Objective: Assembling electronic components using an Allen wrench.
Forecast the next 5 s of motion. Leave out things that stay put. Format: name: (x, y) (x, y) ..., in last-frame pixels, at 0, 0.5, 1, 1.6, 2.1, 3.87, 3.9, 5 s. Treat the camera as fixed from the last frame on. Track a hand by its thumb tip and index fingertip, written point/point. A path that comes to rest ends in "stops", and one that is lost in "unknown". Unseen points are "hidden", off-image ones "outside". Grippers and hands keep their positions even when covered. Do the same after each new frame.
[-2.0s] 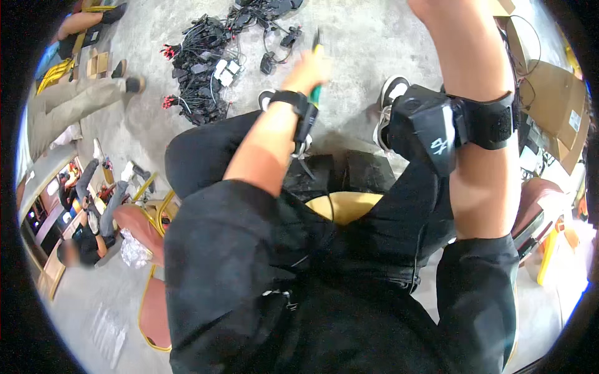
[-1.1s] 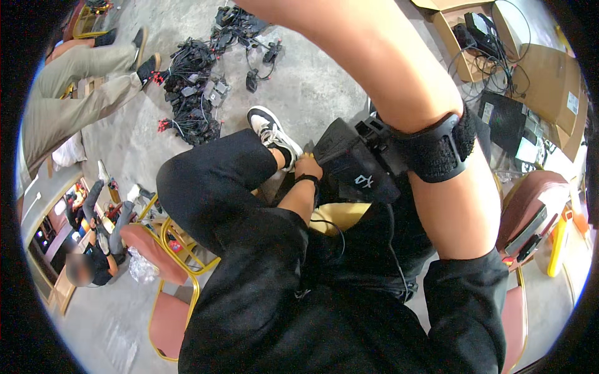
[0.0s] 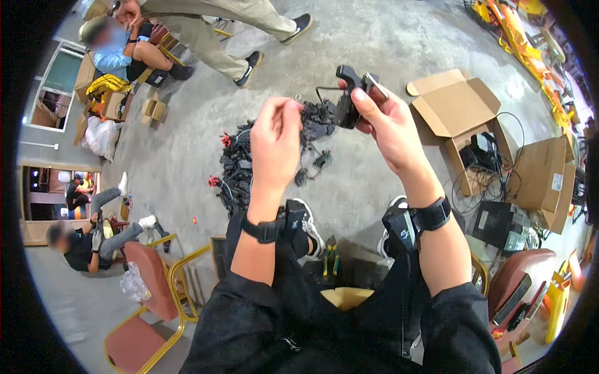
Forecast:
black lever housing with cable: (350, 97) (336, 118) (329, 120) (336, 133) (338, 129) (330, 122) (330, 120) (303, 133)
silver Allen wrench: (377, 87) (360, 103) (360, 116) (384, 122) (386, 118) (374, 127) (374, 127) (349, 163)
left hand: (293, 107)/(299, 111) (327, 122)/(328, 106) (316, 114)/(320, 108) (316, 122)/(320, 113) (319, 123)/(325, 111) (315, 113)/(323, 122) (312, 111)/(322, 119) (290, 117)/(313, 95)
right hand: (351, 89)/(341, 91) (333, 112)/(332, 109) (332, 125)/(329, 110) (338, 139)/(333, 113) (339, 130)/(332, 116) (337, 131)/(326, 103) (337, 131)/(326, 102) (319, 153)/(324, 143)

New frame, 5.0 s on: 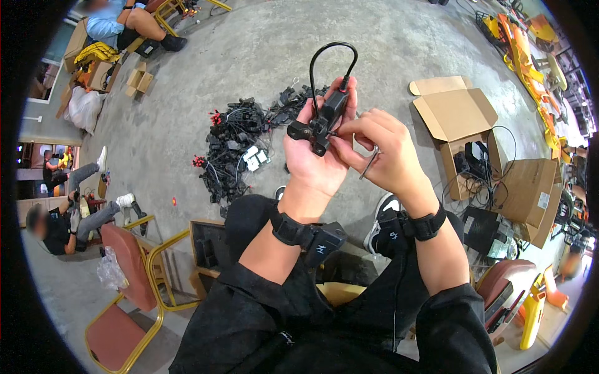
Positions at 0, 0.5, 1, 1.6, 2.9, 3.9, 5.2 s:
black lever housing with cable: (321, 122) (315, 119) (315, 120) (272, 125) (177, 174) (267, 147) (332, 123)
silver Allen wrench: (370, 162) (372, 167) (392, 157) (434, 130) (352, 105) (406, 168) (406, 146)
small dark bolt: (333, 135) (334, 138) (325, 146) (281, 151) hidden (266, 175) hidden
left hand: (307, 101)/(338, 81) (301, 98)/(315, 97) (302, 101)/(326, 88) (266, 112)/(287, 91) (165, 164)/(172, 163) (247, 129)/(276, 119) (319, 105)/(363, 120)
right hand: (336, 146)/(345, 136) (343, 153)/(346, 139) (347, 136)/(360, 121) (420, 94)/(401, 97) (348, 103)/(344, 96) (386, 158)/(387, 141) (391, 130)/(371, 111)

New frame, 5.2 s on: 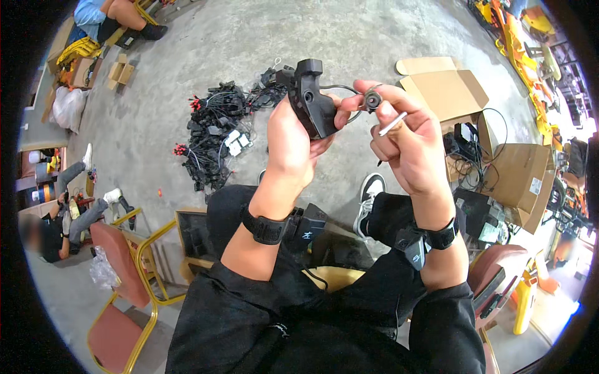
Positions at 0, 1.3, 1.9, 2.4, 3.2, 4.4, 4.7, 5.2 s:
black lever housing with cable: (310, 101) (318, 99) (323, 100) (325, 102) (325, 99) (326, 99) (330, 93) (326, 93)
silver Allen wrench: (392, 123) (372, 106) (347, 140) (346, 149) (346, 147) (353, 137) (359, 122) (355, 118)
small metal coil spring: (373, 100) (349, 97) (329, 118) (329, 111) (327, 106) hidden hidden hidden
left hand: (294, 82)/(343, 97) (295, 83)/(319, 96) (304, 87)/(314, 109) (306, 90)/(312, 107) (304, 89)/(311, 105) (310, 90)/(308, 101) (313, 89)/(305, 103) (308, 87)/(298, 104)
right hand: (374, 106)/(352, 86) (350, 118)/(346, 93) (326, 133)/(332, 114) (329, 126)/(334, 109) (327, 122)/(332, 106) (337, 114)/(337, 96) (346, 101)/(345, 86) (342, 103)/(340, 88)

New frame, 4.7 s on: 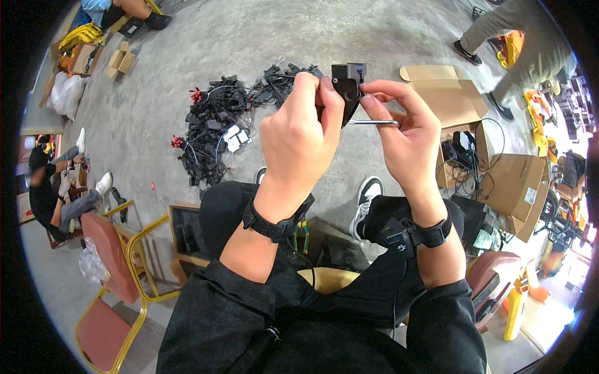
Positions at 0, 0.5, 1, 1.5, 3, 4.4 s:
black lever housing with cable: (346, 91) (343, 91) (338, 91) (292, 78) (284, 75) (337, 131)
silver Allen wrench: (373, 122) (369, 118) (367, 121) (335, 165) (356, 175) (380, 146)
small dark bolt: hidden hidden hidden (313, 143) (325, 136) hidden
left hand: (329, 86)/(319, 99) (324, 83)/(313, 99) (318, 79)/(313, 95) (297, 69)/(299, 94) (295, 69)/(301, 86) (333, 111)/(342, 127)
right hand: (361, 100)/(362, 85) (357, 102)/(355, 87) (350, 105)/(352, 81) (319, 147)/(319, 134) (336, 142)/(340, 127) (359, 139)/(366, 102)

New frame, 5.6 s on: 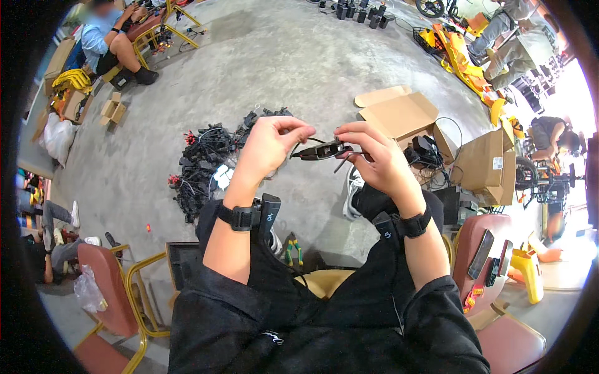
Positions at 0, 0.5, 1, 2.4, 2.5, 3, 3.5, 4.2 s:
black lever housing with cable: (321, 151) (318, 145) (310, 162) (313, 167) (313, 166) (320, 152) (321, 144) (318, 147)
silver Allen wrench: (345, 161) (336, 151) (323, 167) (325, 170) (325, 169) (334, 159) (332, 149) (331, 153)
left hand: (311, 131)/(313, 132) (304, 114)/(319, 110) (285, 127)/(287, 119) (293, 124)/(300, 122) (298, 125)/(303, 127) (308, 121)/(311, 125) (312, 119)/(320, 112) (319, 132)/(319, 126)
right hand: (351, 156)/(342, 140) (341, 149)/(331, 131) (331, 166)/(320, 151) (331, 167)/(327, 155) (331, 167)/(326, 153) (341, 159)/(333, 142) (341, 147)/(333, 130) (341, 147)/(333, 134)

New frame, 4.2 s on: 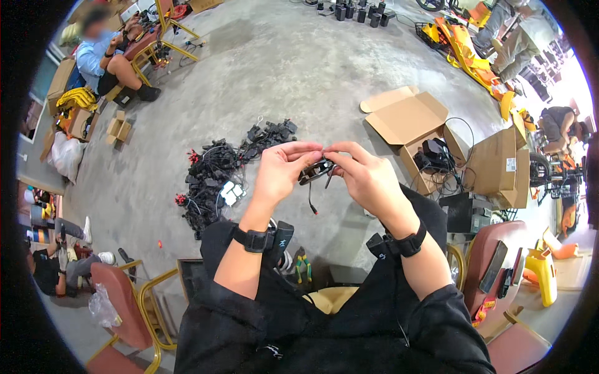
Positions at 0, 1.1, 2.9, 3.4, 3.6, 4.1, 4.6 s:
silver Allen wrench: (330, 177) (333, 181) (343, 181) (345, 185) (346, 191) (343, 187) (344, 186)
left hand: (317, 154)/(318, 146) (317, 164)/(322, 153) (302, 150)/(312, 141) (300, 147)/(307, 137) (282, 132)/(291, 131) (283, 136)/(297, 123) (308, 153)/(309, 141)

